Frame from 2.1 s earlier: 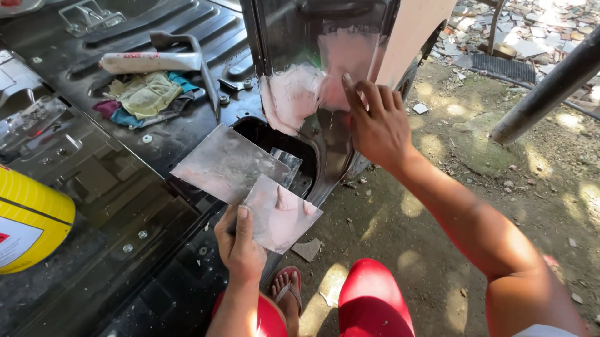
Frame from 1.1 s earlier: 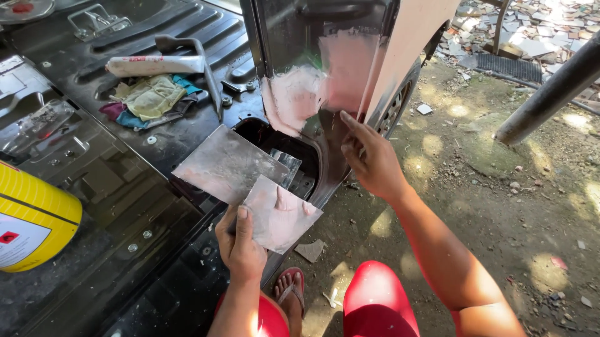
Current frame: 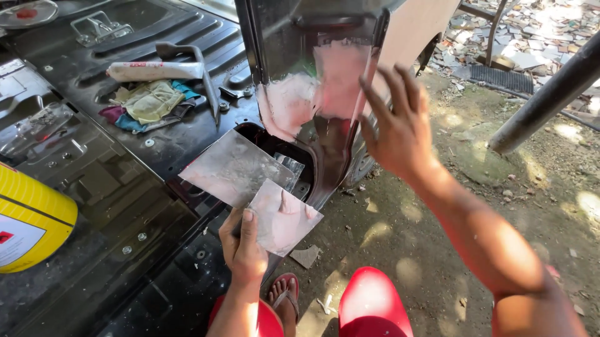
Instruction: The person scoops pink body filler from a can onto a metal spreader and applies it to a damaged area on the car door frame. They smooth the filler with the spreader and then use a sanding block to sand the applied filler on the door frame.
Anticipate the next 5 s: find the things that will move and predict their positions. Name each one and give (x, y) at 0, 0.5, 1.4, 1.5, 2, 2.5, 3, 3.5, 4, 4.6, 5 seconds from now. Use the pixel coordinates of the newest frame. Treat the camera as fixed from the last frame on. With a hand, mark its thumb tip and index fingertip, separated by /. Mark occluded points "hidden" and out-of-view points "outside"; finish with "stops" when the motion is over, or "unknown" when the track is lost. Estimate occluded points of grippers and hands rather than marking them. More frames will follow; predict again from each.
large metal spreader sheet: (234, 169) (248, 172) (203, 170) (201, 170) (160, 198) (163, 197) (169, 192) (158, 195) (154, 199) (202, 170) (199, 172)
square metal sheet with pink filler: (282, 217) (289, 223) (258, 211) (257, 212) (233, 213) (236, 214) (240, 212) (232, 214) (229, 217) (259, 225) (258, 225)
small narrow metal spreader: (290, 169) (299, 177) (308, 204) (296, 205) (306, 113) (294, 96) (301, 94) (317, 106) (306, 89) (300, 194) (302, 190)
left hand: (249, 212)/(261, 194) (260, 216)/(272, 199) (227, 200)/(249, 190) (222, 203)/(246, 195) (205, 225)/(204, 207) (206, 228)/(213, 209) (214, 225)/(215, 210) (201, 220)/(203, 213) (201, 225)/(198, 213) (224, 228)/(213, 217) (223, 225)/(214, 216)
right hand: (359, 113)/(363, 78) (325, 198)/(307, 191) (324, 207)/(301, 206) (313, 214)/(287, 211) (311, 115)/(312, 109) (287, 94)/(293, 83) (299, 97)/(301, 81) (316, 109)/(319, 94) (305, 92)/(307, 83) (294, 195)/(289, 193) (298, 192)/(295, 188)

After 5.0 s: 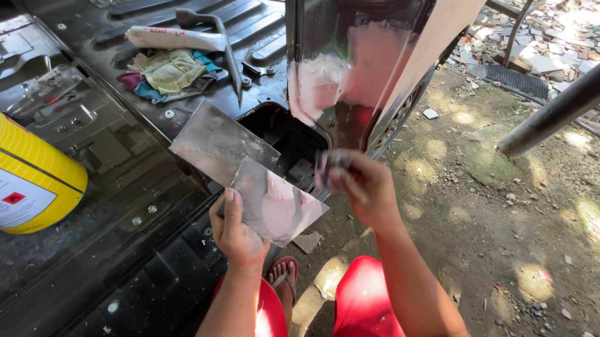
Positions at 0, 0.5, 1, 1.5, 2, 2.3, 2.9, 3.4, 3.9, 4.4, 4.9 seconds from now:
large metal spreader sheet: (221, 145) (210, 148) (208, 148) (213, 142) (220, 139) (215, 138) (191, 157) (181, 162) (224, 142) (210, 147) (206, 145)
square metal sheet with pink filler: (276, 203) (271, 197) (270, 196) (268, 195) (279, 191) (274, 184) (265, 183) (258, 188) (280, 201) (269, 201) (262, 200)
small narrow metal spreader: (328, 171) (338, 86) (340, 74) (336, 152) (340, 153) (323, 173) (345, 78) (322, 71) (336, 191) (348, 111) (316, 111)
left hand: (241, 201)/(233, 191) (243, 194)/(236, 186) (241, 204)/(234, 195) (233, 195)/(227, 185) (247, 184)/(258, 177) (248, 174)/(268, 172) (234, 188)/(243, 172) (229, 198)/(230, 186) (238, 198)/(239, 197) (234, 205)/(231, 196) (230, 204)/(223, 195)
right hand: (325, 173)/(321, 169) (332, 89)/(340, 75) (328, 77)/(337, 63) (322, 147)/(321, 146) (336, 158)/(335, 146) (331, 176)/(312, 175) (343, 84)/(345, 72) (316, 76)/(318, 63) (339, 204)/(335, 185) (342, 118)/(352, 103) (315, 118)/(305, 112)

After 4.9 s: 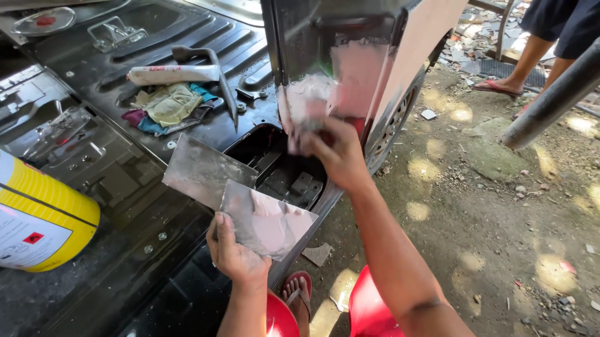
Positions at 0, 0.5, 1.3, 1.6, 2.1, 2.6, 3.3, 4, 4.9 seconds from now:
large metal spreader sheet: (207, 172) (244, 169) (243, 168) (238, 168) (228, 169) (201, 181) (184, 192) (284, 188) (351, 256)
square metal sheet with pink filler: (265, 220) (293, 229) (292, 219) (291, 218) (289, 219) (269, 219) (257, 225) (320, 250) (353, 314)
small narrow metal spreader: (307, 131) (331, 184) (303, 169) (302, 170) (296, 171) (267, 170) (251, 175) (339, 198) hidden
left hand: (235, 227)/(227, 219) (254, 222)/(263, 216) (262, 214)/(279, 222) (261, 213)/(270, 201) (255, 215)/(268, 206) (240, 229)/(234, 222) (224, 238)/(223, 232) (291, 242)/(301, 234) (348, 298)/(353, 292)
right hand: (307, 137)/(298, 133) (334, 187)/(324, 181) (336, 113)/(330, 84) (325, 109)/(314, 80) (339, 136)/(336, 111) (311, 179)/(312, 142) (289, 166)/(297, 129) (354, 206)/(335, 202) (416, 256)/(370, 234)

